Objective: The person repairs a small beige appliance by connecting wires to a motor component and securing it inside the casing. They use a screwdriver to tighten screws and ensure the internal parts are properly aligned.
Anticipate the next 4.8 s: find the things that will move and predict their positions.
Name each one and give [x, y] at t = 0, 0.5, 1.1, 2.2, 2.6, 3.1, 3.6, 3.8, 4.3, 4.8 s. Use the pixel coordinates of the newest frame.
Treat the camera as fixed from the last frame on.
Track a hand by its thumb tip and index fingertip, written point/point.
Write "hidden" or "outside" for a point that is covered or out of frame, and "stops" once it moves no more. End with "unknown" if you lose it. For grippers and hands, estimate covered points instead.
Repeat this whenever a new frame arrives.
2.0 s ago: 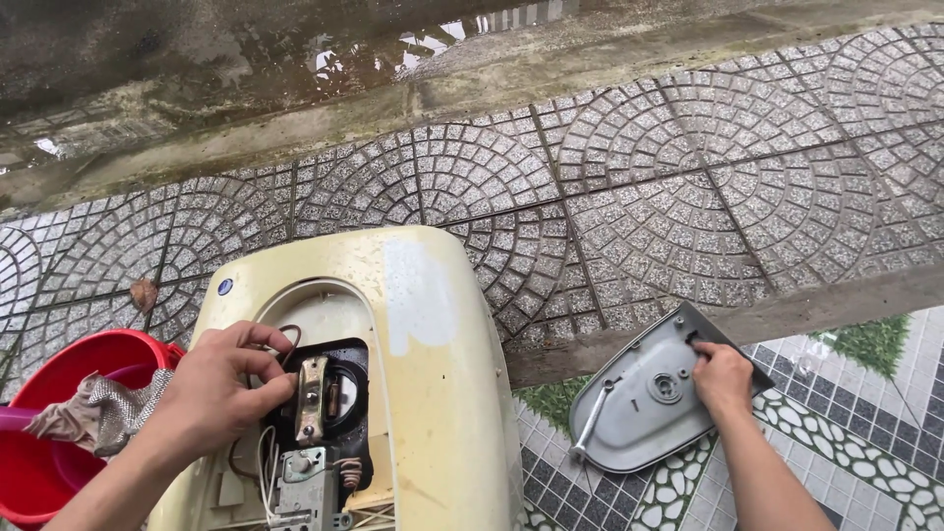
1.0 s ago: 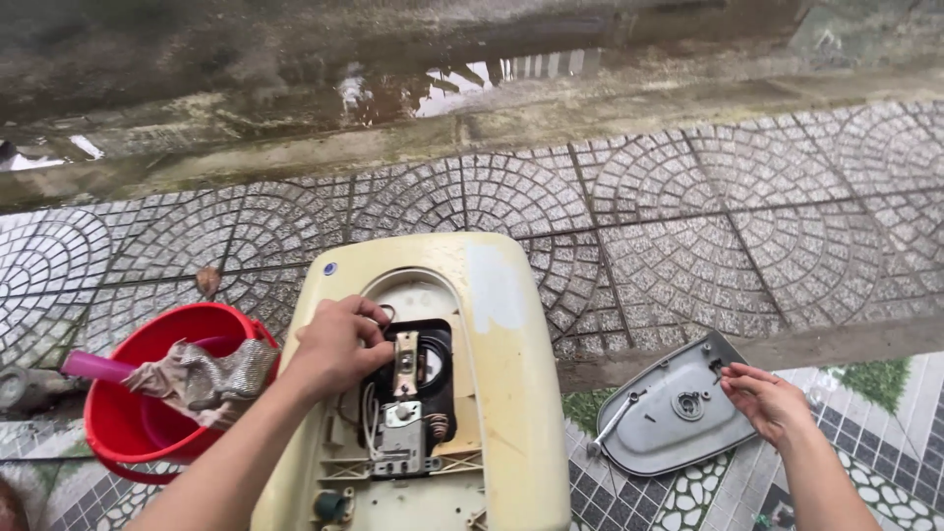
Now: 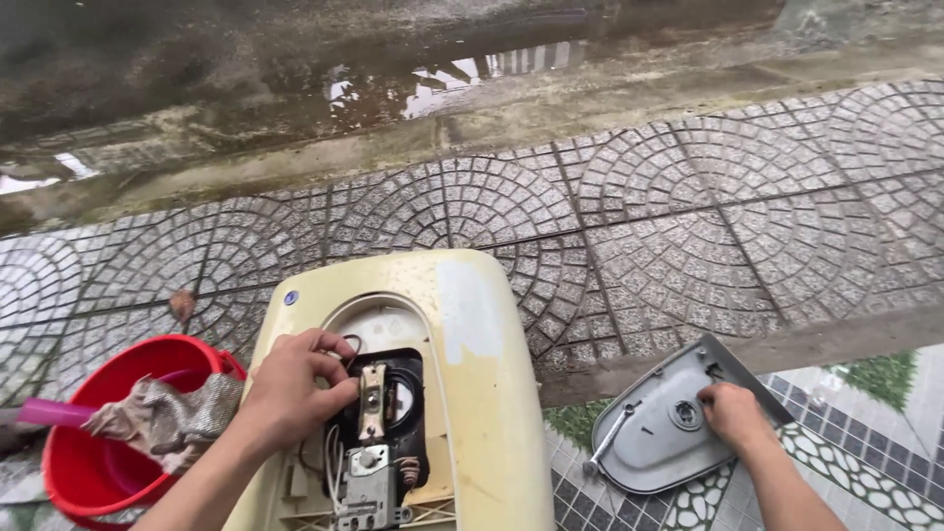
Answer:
left hand: [351, 389]/[339, 410] [361, 373]/[356, 359] [360, 386]/[345, 412] [356, 378]/[344, 404] [354, 383]/[339, 412] [338, 391]/[323, 412] [333, 390]/[322, 404] stops
right hand: [709, 408]/[702, 398] [729, 422]/[722, 401] [731, 393]/[721, 372] [705, 380]/[715, 383] [715, 385]/[714, 364] [726, 374]/[718, 355] [714, 382]/[713, 377] [718, 383]/[718, 370] [730, 382]/[738, 360] [672, 370]/[683, 370]

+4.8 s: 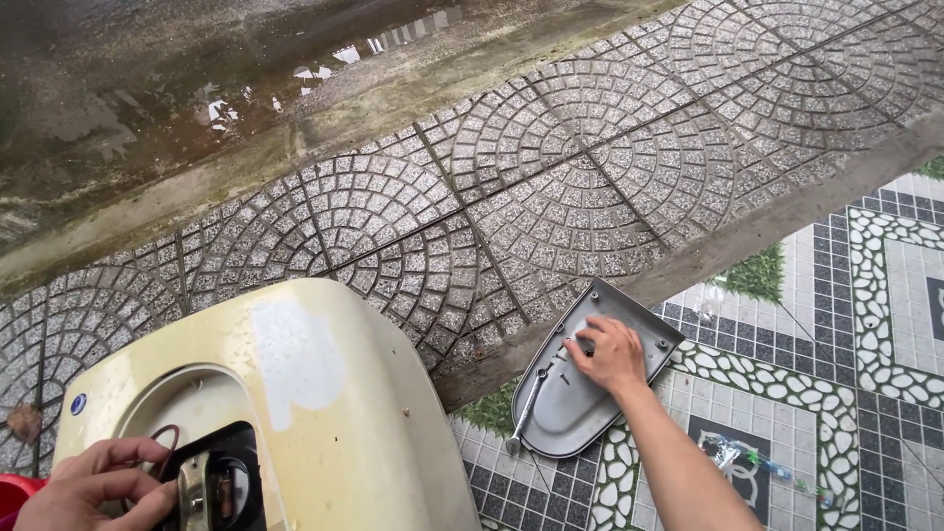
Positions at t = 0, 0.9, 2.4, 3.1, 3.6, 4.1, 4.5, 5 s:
small dark screw: hidden [603, 352] [463, 359] [315, 518] [320, 499] [307, 500] hidden hidden
left hand: [168, 502]/[155, 527] [182, 502]/outside outside [326, 502]/[308, 479] [334, 477]/[317, 450] [329, 468]/[308, 441] [293, 445]/[276, 419] [289, 432]/[273, 408]
right hand: [566, 343]/[577, 338] [589, 376]/[600, 350] [469, 375]/[472, 369] [325, 525]/[318, 515] [335, 500]/[322, 488] [325, 506]/[306, 475] [280, 492]/[250, 465] [275, 482]/[253, 446]

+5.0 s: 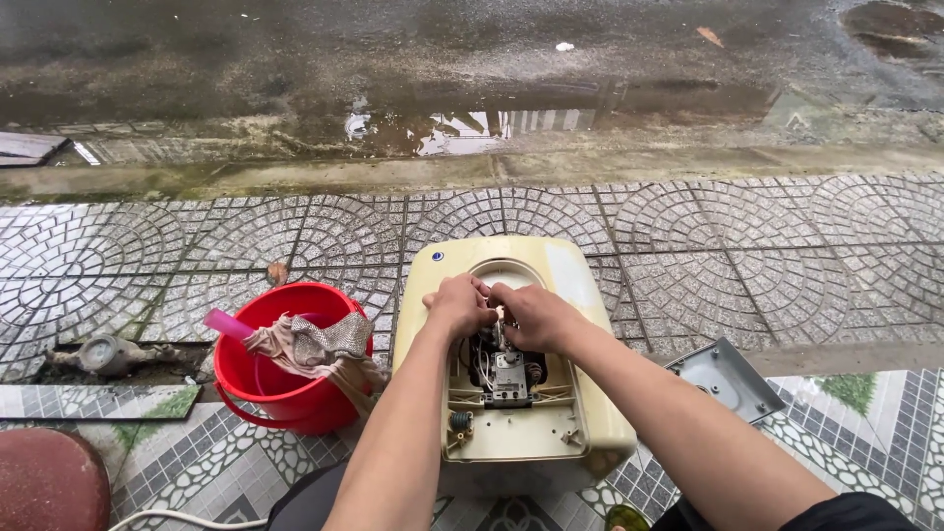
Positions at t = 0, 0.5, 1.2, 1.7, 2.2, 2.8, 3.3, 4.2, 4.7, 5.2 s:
right hand: [510, 330]/[500, 305] [518, 337]/[513, 315] stops

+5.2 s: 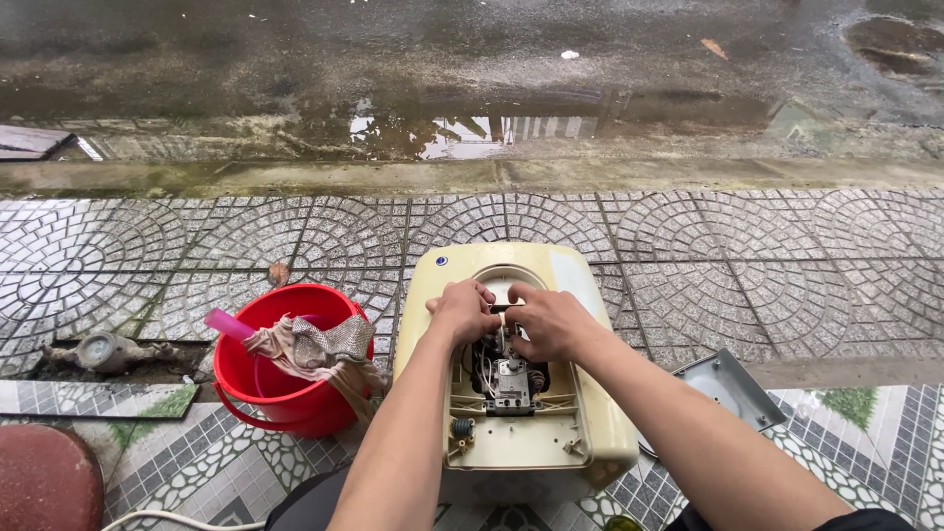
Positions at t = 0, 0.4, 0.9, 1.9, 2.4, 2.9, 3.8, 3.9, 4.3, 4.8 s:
metal socket wrench: hidden hidden hidden [647, 405] [647, 405] [669, 394] [596, 313] [560, 335] [532, 317] [537, 316]
left hand: [499, 325]/[490, 307] [498, 323]/[489, 306] [496, 323]/[489, 307] [497, 323]/[490, 305] [494, 324]/[489, 304] [490, 318]/[493, 304] [491, 324]/[490, 309] [492, 321]/[490, 304] [495, 332]/[482, 325] [493, 341]/[495, 335]
right hand: [515, 338]/[513, 327] [517, 338]/[512, 326] [514, 339]/[515, 328] [595, 301]/[588, 280] [682, 410]/[675, 405] [655, 422]/[646, 408] [609, 323]/[595, 308] [565, 334]/[554, 326] [543, 317]/[545, 314] [544, 324]/[546, 321]

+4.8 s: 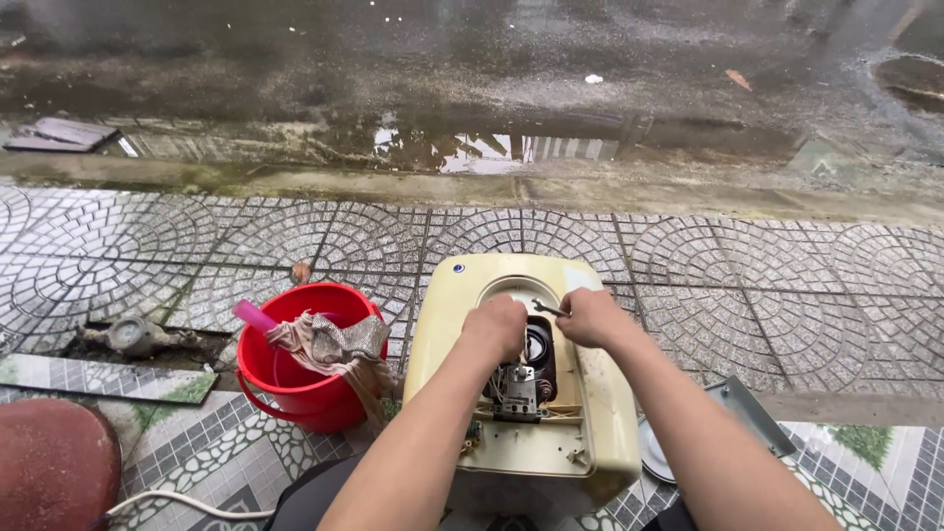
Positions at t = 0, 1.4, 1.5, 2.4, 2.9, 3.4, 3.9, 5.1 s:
metal socket wrench: [555, 310] [557, 313] [545, 320] [522, 310] stops
left hand: [510, 334]/[512, 330] [549, 313]/[552, 301] [546, 308]/[548, 300] [521, 300]/[520, 289] [520, 302]/[521, 293] [521, 296]/[514, 285] [522, 297]/[513, 286] [523, 295]/[516, 275]
right hand: [560, 323]/[562, 320] [541, 304]/[543, 305] [541, 301]/[541, 306] [512, 339]/[518, 335] [511, 342]/[519, 337] [511, 338]/[515, 332] [514, 339]/[517, 332] [526, 334]/[519, 325]

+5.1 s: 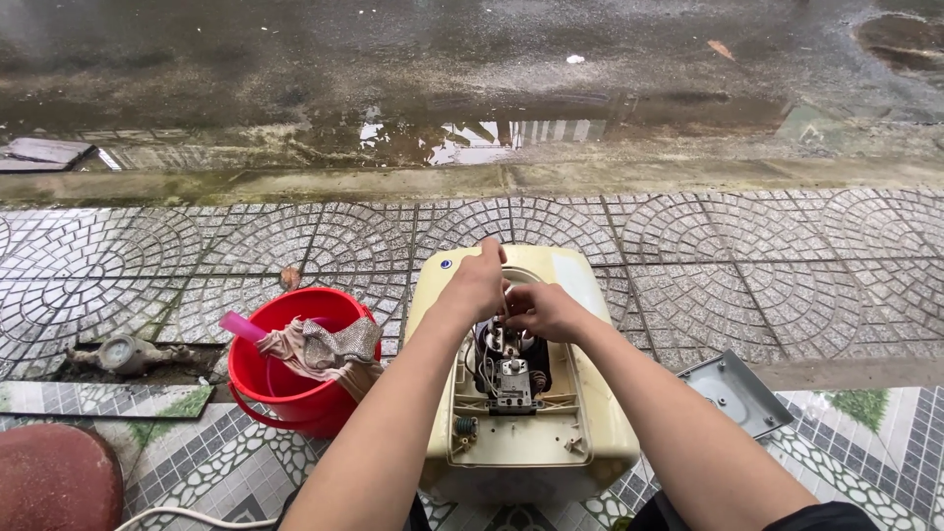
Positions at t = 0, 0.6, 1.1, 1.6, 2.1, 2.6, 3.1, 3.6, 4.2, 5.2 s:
metal socket wrench: [503, 299] [500, 299] [484, 289] [489, 292] [501, 298] [501, 298] [502, 299] [492, 286] [494, 297] [502, 301]
left hand: [507, 283]/[499, 263] [502, 286]/[507, 266] [482, 267]/[482, 247] [491, 274]/[489, 256] [510, 283]/[501, 271] [507, 283]/[500, 266] [501, 290]/[504, 272] [489, 271]/[488, 251] [495, 285]/[494, 266] [506, 288]/[500, 271]

